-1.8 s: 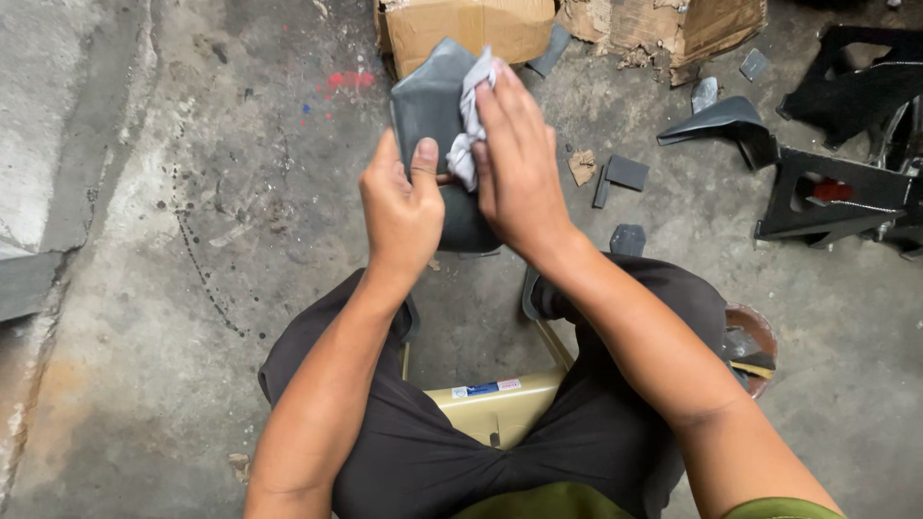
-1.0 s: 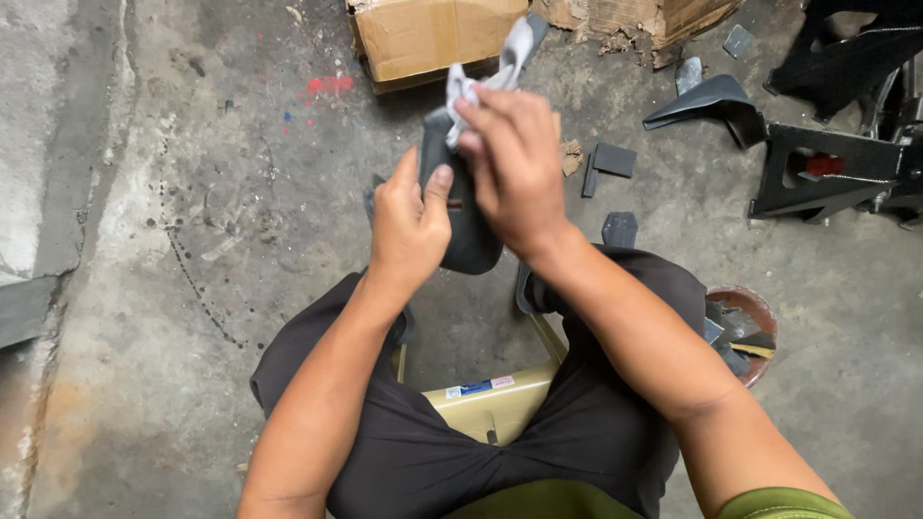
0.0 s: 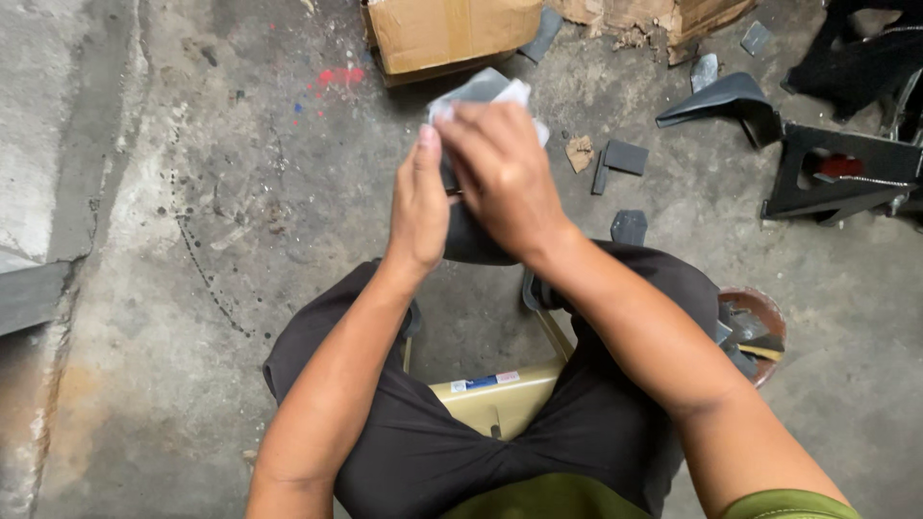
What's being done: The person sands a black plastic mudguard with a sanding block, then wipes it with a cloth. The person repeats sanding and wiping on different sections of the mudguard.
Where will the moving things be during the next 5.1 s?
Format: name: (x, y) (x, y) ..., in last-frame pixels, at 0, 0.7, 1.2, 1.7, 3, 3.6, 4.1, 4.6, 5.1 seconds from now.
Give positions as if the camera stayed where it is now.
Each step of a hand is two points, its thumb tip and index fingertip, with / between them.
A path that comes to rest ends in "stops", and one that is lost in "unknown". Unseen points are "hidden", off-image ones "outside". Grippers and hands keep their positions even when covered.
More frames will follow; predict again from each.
black plastic mudguard: (469, 173) (464, 162) (445, 158) (447, 169) (446, 175) (469, 170) (474, 172) (458, 141) (452, 148)
light grey wiping cloth: (490, 108) (478, 125) (479, 99) (482, 86) (471, 126) (508, 107) (480, 130) (552, 81) (488, 84)
left hand: (416, 133)/(453, 140) (419, 128)/(446, 122) (382, 120)/(415, 128) (375, 130)/(409, 139) (425, 155)/(420, 137) (445, 156)/(443, 131) (463, 173)/(457, 127) (415, 155)/(414, 123) (416, 159)/(413, 120)
right hand: (448, 155)/(442, 121) (484, 122)/(480, 89) (479, 132)/(480, 109) (475, 111)/(481, 95) (469, 121)/(474, 102) (483, 124)/(497, 111) (475, 131)/(487, 112) (581, 21)/(560, 30) (542, 49)/(498, 50)

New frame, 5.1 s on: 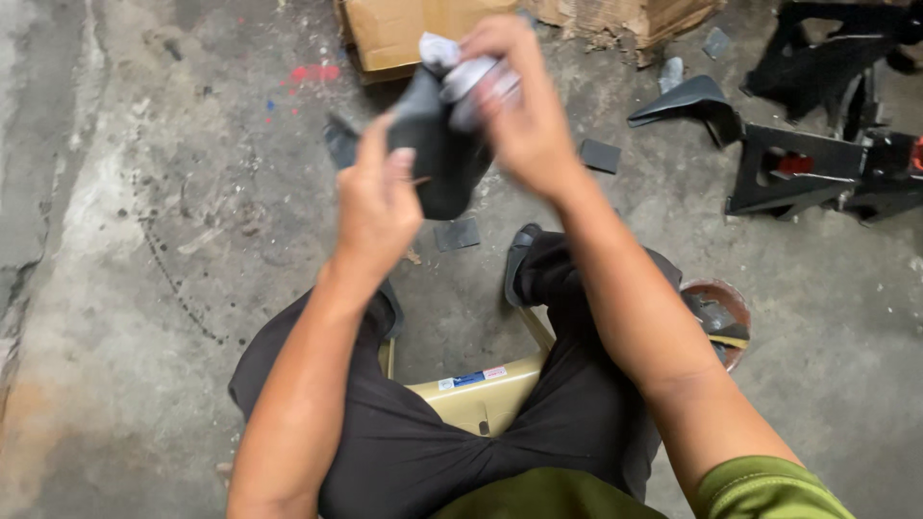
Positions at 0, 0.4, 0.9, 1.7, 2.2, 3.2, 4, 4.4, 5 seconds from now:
black plastic mudguard: (436, 144) (470, 160) (477, 153) (380, 214) (427, 141) (348, 85) (365, 86) stops
light grey wiping cloth: (473, 79) (489, 82) (500, 67) (474, 119) (507, 74) (395, 119) (418, 146) (418, 160) (407, 135)
left hand: (400, 155)/(396, 115) (432, 183)/(436, 128) (464, 169)/(462, 143) (344, 176)/(347, 215) (368, 124)/(362, 155) (288, 81)/(324, 100) (298, 82)/(337, 93) (276, 61)/(314, 53) (298, 72)/(339, 89)
right hand: (526, 45)/(483, 46) (481, 58)/(460, 67) (510, 34)/(479, 41) (413, 136)/(433, 82) (557, 7)/(515, 15) (443, 153)/(412, 81) (463, 179)/(422, 112) (470, 197)/(427, 123) (453, 166)/(430, 101)

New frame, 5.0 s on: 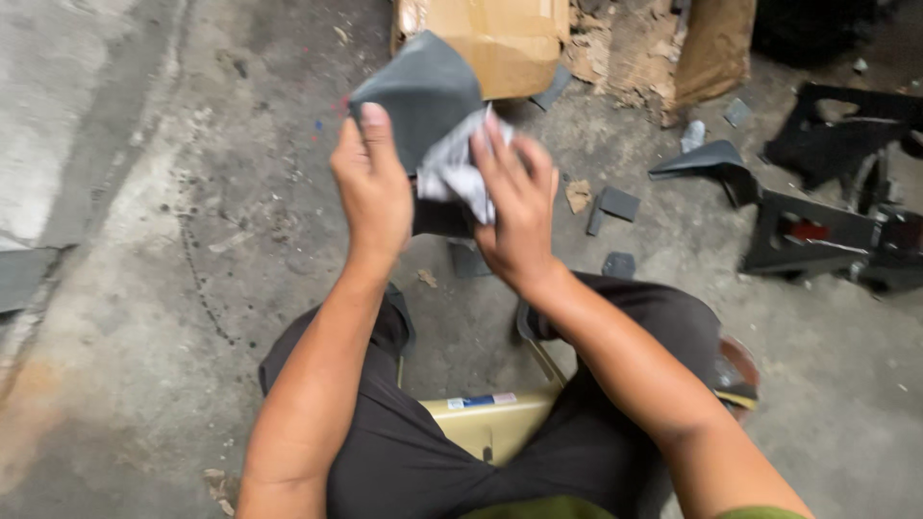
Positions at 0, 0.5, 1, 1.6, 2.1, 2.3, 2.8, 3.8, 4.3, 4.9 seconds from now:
black plastic mudguard: (421, 123) (466, 187) (446, 218) (425, 165) (499, 237) (493, 225) (506, 174) (479, 165) (482, 163) (488, 124)
light grey wiping cloth: (454, 166) (481, 241) (511, 234) (513, 181) (513, 163) (512, 158) hidden hidden hidden (525, 46)
left hand: (372, 103)/(401, 120) (401, 209)/(426, 203) (373, 210)/(413, 208) (402, 164)/(390, 135) (477, 168)/(460, 131) (476, 162)/(460, 126) (489, 76)/(485, 61) (461, 83)/(443, 48) (478, 95)/(467, 55) (476, 85)/(462, 68)
right hand: (490, 198)/(480, 138) (479, 258)/(476, 220) (533, 263)/(537, 222) (491, 180)/(493, 182) (511, 184)/(511, 184) (505, 172)/(504, 171) (491, 131)/(490, 130) unknown

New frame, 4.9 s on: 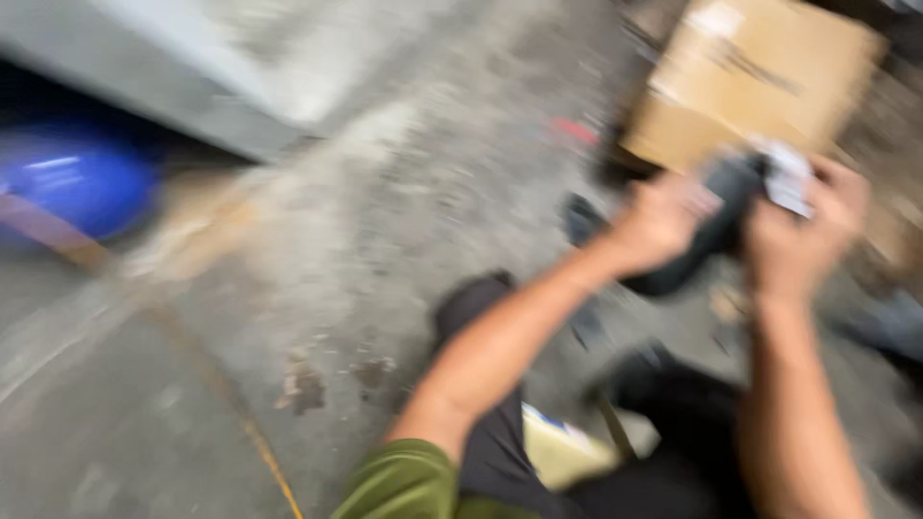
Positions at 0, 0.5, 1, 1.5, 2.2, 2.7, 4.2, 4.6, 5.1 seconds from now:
black plastic mudguard: (707, 223) (641, 219) (685, 314) (671, 314) (665, 279) (708, 247) (692, 245) (730, 241) (726, 206)
light grey wiping cloth: (786, 176) (683, 174) (706, 183) (695, 187) (690, 307) (719, 224) (763, 224) (833, 180) (738, 252)
left hand: (718, 187)/(711, 167) (649, 191)/(617, 165) (711, 271)/(712, 240) (691, 280)/(702, 241) (670, 255)/(642, 252) (679, 255)/(679, 244) (687, 224)/(697, 214) (713, 260)/(713, 242) (693, 234)/(695, 226)
right hand: (767, 191)/(769, 180) (717, 230)/(755, 196) (743, 224)/(809, 185) (741, 218)/(796, 190) (741, 209)/(768, 200) (716, 273)/(759, 267) (740, 277)/(782, 250) (784, 237)/(833, 190) (748, 275)/(767, 249)

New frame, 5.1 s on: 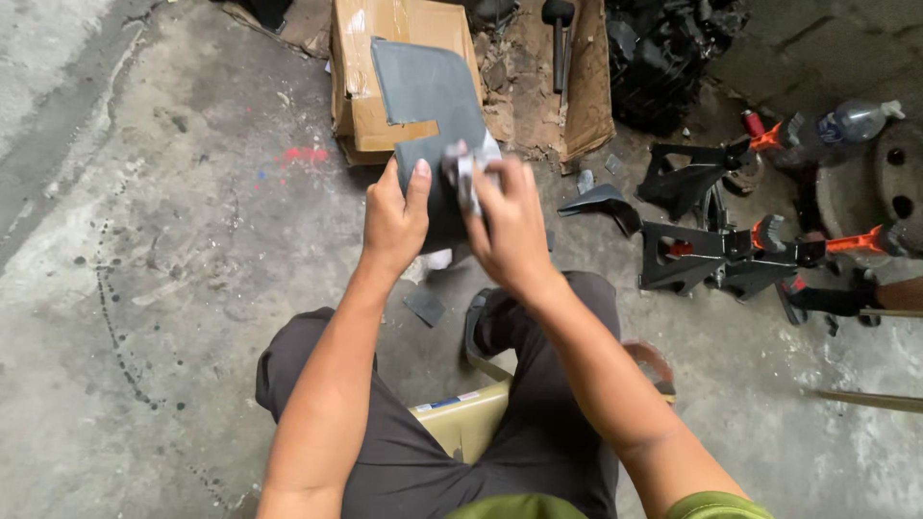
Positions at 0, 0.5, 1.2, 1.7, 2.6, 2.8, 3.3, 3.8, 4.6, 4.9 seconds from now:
black plastic mudguard: (433, 137) (400, 142) (446, 184) (417, 218) (448, 189) (461, 204) (455, 196) (373, 256) (253, 263) (277, 288)
light grey wiping cloth: (466, 173) (431, 264) stops
left hand: (424, 169)/(423, 165) (359, 132)/(374, 130) (424, 174)/(402, 148) (362, 167)/(424, 182) (391, 162)/(460, 166) (397, 163)/(467, 172) (388, 174)/(465, 173) (264, 233)/(299, 205) (247, 245)/(253, 234) (254, 251)/(260, 239)
right hand: (476, 177)/(474, 151) (506, 143)/(478, 132) (504, 149)/(462, 149) (479, 171)/(475, 157) (524, 136)/(526, 136) (533, 147)/(538, 154) (543, 202)/(538, 206) unknown

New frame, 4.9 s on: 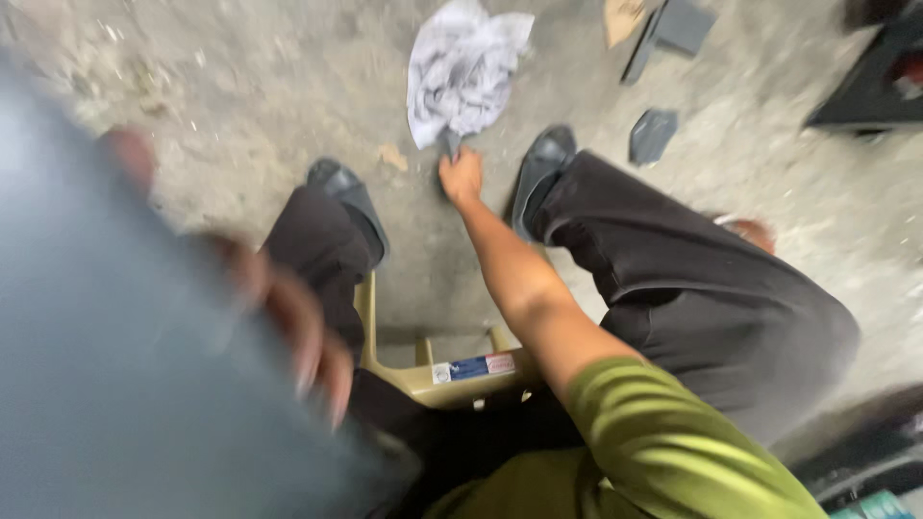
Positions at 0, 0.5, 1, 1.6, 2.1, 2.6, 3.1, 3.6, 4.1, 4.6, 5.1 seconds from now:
black plastic mudguard: (123, 360) (206, 93) outside (209, 150) (336, 201) (422, 210) (439, 103) (535, 88) (437, 72) outside outside
right hand: (437, 147)/(454, 140) (676, 153)/(547, 59) (331, 221)/(215, 117) (430, 232)/(350, 170) (469, 295)/(390, 276) (456, 347)/(406, 350) (501, 231)/(489, 177) (533, 179)/(505, 109) (560, 64)/outside (532, 113)/(548, 4) outside

